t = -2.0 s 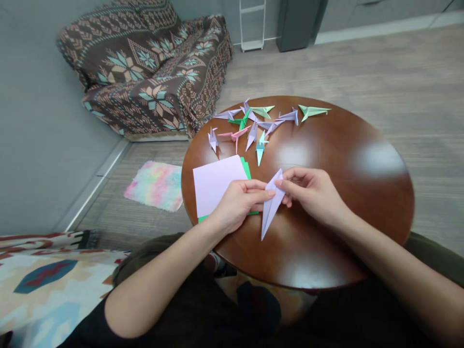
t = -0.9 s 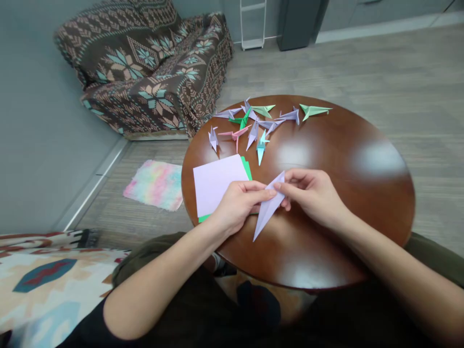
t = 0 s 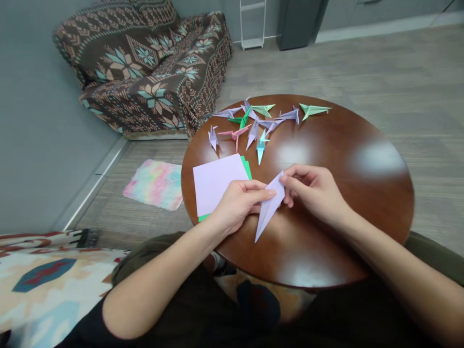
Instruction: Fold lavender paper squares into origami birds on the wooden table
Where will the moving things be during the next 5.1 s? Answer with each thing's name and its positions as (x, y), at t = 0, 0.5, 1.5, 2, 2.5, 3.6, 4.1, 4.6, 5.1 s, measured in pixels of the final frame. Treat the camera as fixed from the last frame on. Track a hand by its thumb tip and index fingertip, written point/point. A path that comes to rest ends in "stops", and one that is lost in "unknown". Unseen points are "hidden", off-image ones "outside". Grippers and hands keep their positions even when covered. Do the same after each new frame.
partly folded lavender origami paper: (270, 203) (269, 197) (270, 204) (272, 206) (268, 201) (270, 203) (272, 203) (275, 185) (272, 172)
left hand: (284, 194)/(277, 195) (277, 195)/(272, 193) (280, 199)/(273, 203) (276, 203)/(272, 207) (267, 200)/(264, 203) (274, 198)/(271, 203) (272, 205)/(273, 202) (266, 186)/(261, 184) (272, 183)/(270, 174)
right hand: (278, 176)/(281, 186) (280, 187)/(284, 193) (275, 200)/(278, 206) (274, 204)/(278, 208) (286, 201)/(285, 204) (274, 195)/(278, 200) (277, 195)/(281, 199) (282, 179)/(288, 185) (281, 175)/(285, 182)

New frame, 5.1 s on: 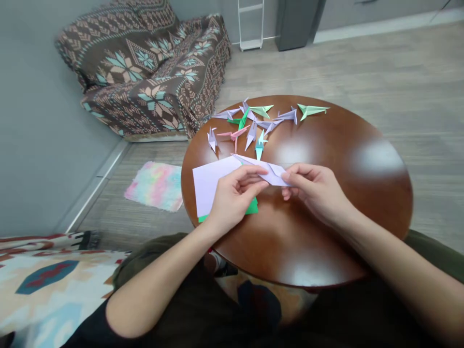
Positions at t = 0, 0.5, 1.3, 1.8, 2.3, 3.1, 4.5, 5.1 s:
left hand: (270, 184)/(267, 175) (272, 184)/(267, 179) (279, 186)/(270, 184) (273, 183)/(266, 186) (279, 186)/(268, 188) (265, 177)/(252, 173) (270, 185)/(261, 188) (266, 181)/(256, 185)
right hand: (279, 176)/(282, 183) (274, 188)/(277, 185) (273, 192)/(279, 185) (276, 189)/(280, 191) (274, 189)/(283, 194) (277, 181)/(287, 180) (270, 192)/(281, 196) (278, 179)/(281, 185)

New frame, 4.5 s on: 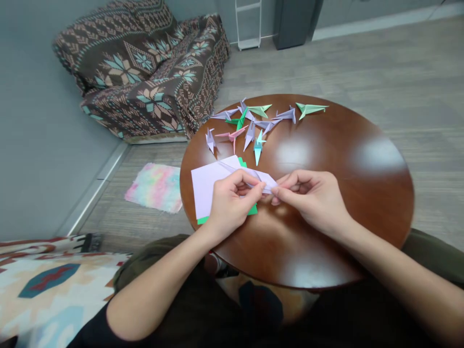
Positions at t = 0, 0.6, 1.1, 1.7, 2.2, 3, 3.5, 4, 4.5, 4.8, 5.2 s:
partly folded lavender origami paper: (262, 180) (263, 180) (262, 181) (250, 172) (267, 179) (271, 189) (273, 197) (269, 200) stops
left hand: (268, 186)/(260, 189) (265, 182)/(255, 186) (269, 189)/(258, 192) (258, 174)/(245, 179) (275, 194)/(258, 160) (270, 180)/(265, 188) (272, 184)/(260, 196) (269, 179)/(263, 198) (271, 184)/(261, 196) (267, 182)/(259, 194) (266, 181)/(256, 196)
right hand: (268, 193)/(280, 197) (277, 180)/(280, 186) (268, 199)/(276, 208) (280, 194)/(283, 199) (267, 193)/(273, 190) (272, 187)/(271, 192) (268, 189)/(271, 199) (265, 192)/(270, 200) (266, 191)/(271, 198) (267, 195)/(272, 199) (267, 196)/(273, 200)

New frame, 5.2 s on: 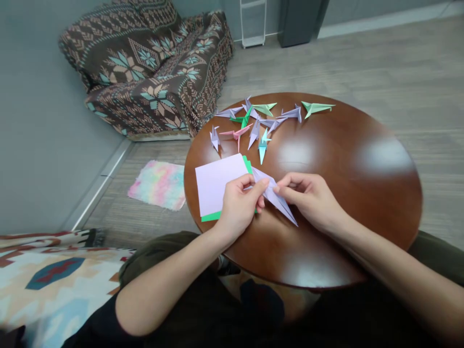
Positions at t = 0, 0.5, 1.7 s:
partly folded lavender origami paper: (274, 196) (275, 198) (273, 185)
left hand: (272, 179)/(261, 194) (275, 181)/(260, 199) (271, 180)/(260, 176)
right hand: (272, 194)/(278, 198) (273, 196)/(282, 198) (283, 185)/(289, 179)

